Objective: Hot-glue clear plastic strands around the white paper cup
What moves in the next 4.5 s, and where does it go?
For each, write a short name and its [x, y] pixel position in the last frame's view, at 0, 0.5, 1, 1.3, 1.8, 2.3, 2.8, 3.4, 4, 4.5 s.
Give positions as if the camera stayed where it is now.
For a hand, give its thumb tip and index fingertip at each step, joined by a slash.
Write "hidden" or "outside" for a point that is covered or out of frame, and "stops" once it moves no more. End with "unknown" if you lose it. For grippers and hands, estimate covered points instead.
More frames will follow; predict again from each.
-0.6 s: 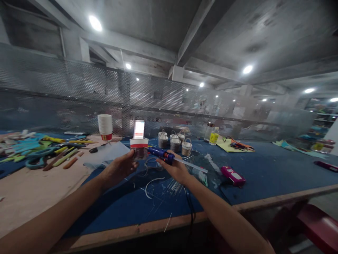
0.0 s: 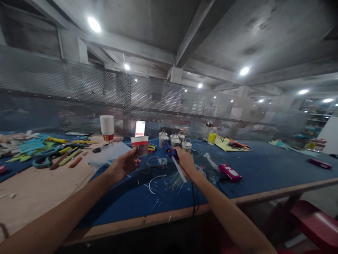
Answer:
white paper cup with red band: [140, 145] [141, 147] [138, 146] [138, 146] [142, 148] [142, 148] [143, 148] [143, 149] [145, 149] [147, 149]
blue hot glue gun: [171, 152] [180, 166] [186, 169] stops
left hand: [140, 150]/[139, 149] [142, 152]/[145, 149] [141, 150]/[144, 147] [141, 148]/[145, 147] [143, 150]/[148, 149] stops
right hand: [171, 157]/[171, 152] [185, 170]/[185, 165] [135, 162]/[136, 162] [147, 149]/[149, 154] [154, 145]/[153, 151] stops

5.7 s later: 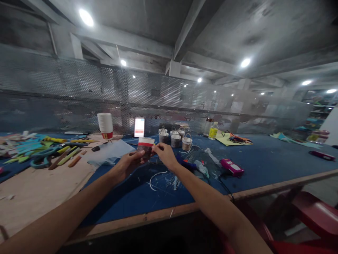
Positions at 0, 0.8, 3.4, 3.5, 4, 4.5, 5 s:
white paper cup with red band: [145, 147] [145, 148] hidden [140, 144] stops
blue hot glue gun: [187, 165] [187, 165] [180, 162] [181, 162] [182, 158] [190, 148] [163, 138]
right hand: [152, 146]/[153, 152] [151, 148]/[152, 153] [183, 165]/[183, 159] [184, 164]/[184, 159] [184, 160]/[186, 156] [184, 150]/[185, 149] [156, 141]/[160, 151]

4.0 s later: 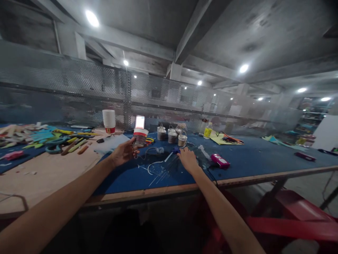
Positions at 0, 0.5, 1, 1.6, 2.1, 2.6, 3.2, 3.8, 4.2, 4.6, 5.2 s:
blue hot glue gun: [177, 151] [182, 141] [160, 129] [153, 139] stops
right hand: [178, 154]/[181, 151] [178, 144]/[179, 144] [155, 134]/[158, 143] [149, 146]/[151, 150] [149, 147]/[152, 150] [148, 147]/[156, 150] [149, 148]/[155, 152] [149, 147]/[156, 151] [149, 148]/[155, 152] [149, 146]/[157, 152] [150, 145]/[158, 150]

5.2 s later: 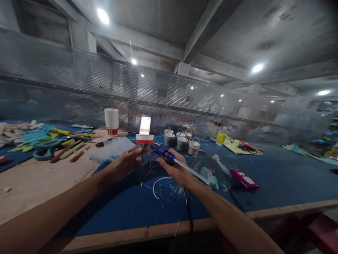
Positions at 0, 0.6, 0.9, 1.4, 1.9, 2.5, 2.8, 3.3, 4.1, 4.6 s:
blue hot glue gun: [164, 154] [166, 153] [166, 152] [166, 152] [166, 153] [162, 156] [167, 152] [166, 152] [168, 151] [185, 163]
right hand: [158, 158]/[167, 164] [158, 157]/[168, 163] [158, 157]/[167, 162] [158, 157]/[166, 162] [158, 157]/[168, 163] [156, 160]/[165, 165] [158, 157]/[167, 161] [158, 157]/[164, 161] [160, 156]/[161, 158] [189, 168]/[188, 162]

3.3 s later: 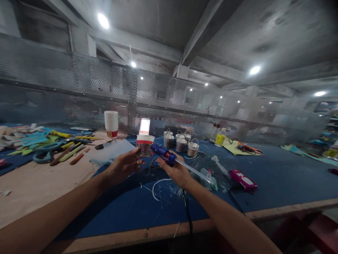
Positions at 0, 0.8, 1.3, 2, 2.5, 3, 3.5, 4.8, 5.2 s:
white paper cup with red band: [145, 145] [145, 147] [144, 147] [142, 145] [145, 147] [147, 149] [148, 149] [150, 150] [150, 151]
blue hot glue gun: [165, 154] [167, 152] [184, 165] [193, 173] stops
left hand: [142, 149]/[147, 148] [142, 151]/[148, 151] [144, 151]/[146, 149] [146, 152]/[146, 145] [147, 152]/[151, 148] [148, 154]/[153, 150] [148, 154]/[153, 149] [148, 155]/[153, 152] [151, 155]/[154, 153]
right hand: [157, 159]/[164, 163] [159, 158]/[161, 160] [188, 170]/[188, 164] [139, 164]/[141, 162] [159, 148]/[158, 153] [161, 147]/[160, 151] [161, 148]/[160, 152] [160, 150]/[160, 155] [158, 152]/[158, 156]

